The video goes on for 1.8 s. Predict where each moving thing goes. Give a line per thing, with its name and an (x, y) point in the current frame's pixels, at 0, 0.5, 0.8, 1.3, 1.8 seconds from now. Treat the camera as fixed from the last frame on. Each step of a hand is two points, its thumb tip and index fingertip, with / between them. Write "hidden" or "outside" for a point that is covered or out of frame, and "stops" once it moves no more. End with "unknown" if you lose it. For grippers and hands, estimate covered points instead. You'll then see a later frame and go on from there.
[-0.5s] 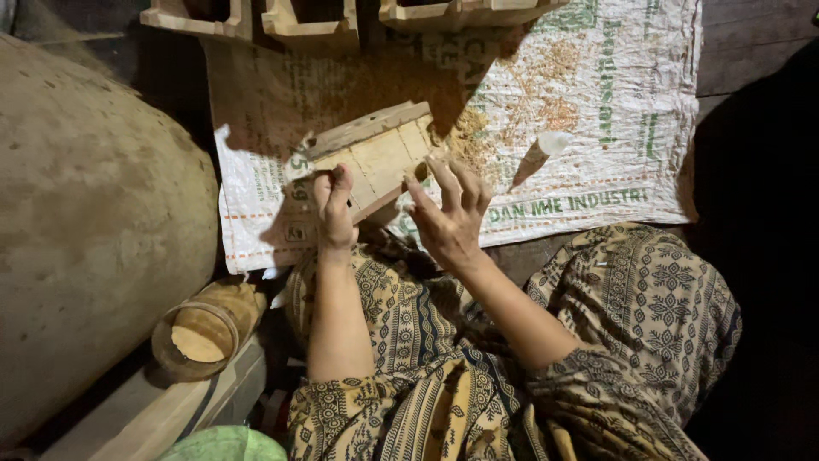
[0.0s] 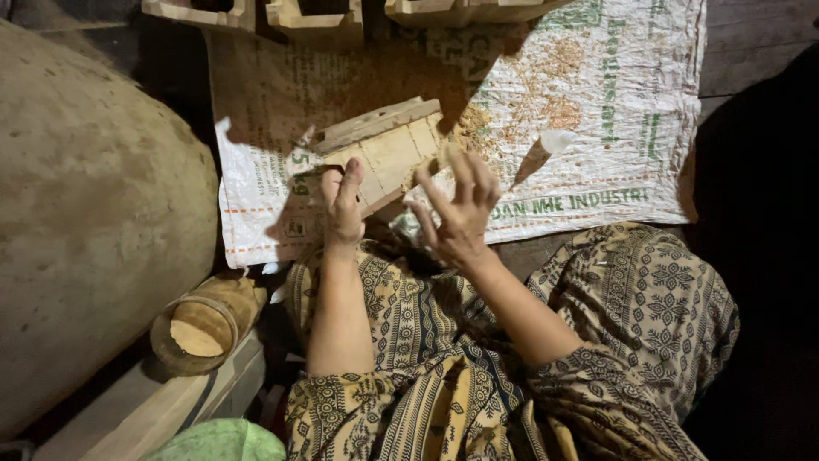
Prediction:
left hand: (355, 166)/(351, 190) (334, 160)/(342, 180) (348, 167)/(354, 183) (349, 155)/(359, 182) (353, 163)/(362, 188)
right hand: (411, 198)/(414, 168) (457, 141)/(457, 135) (460, 141)/(463, 145) (400, 206)/(403, 185) (399, 216)/(400, 197)

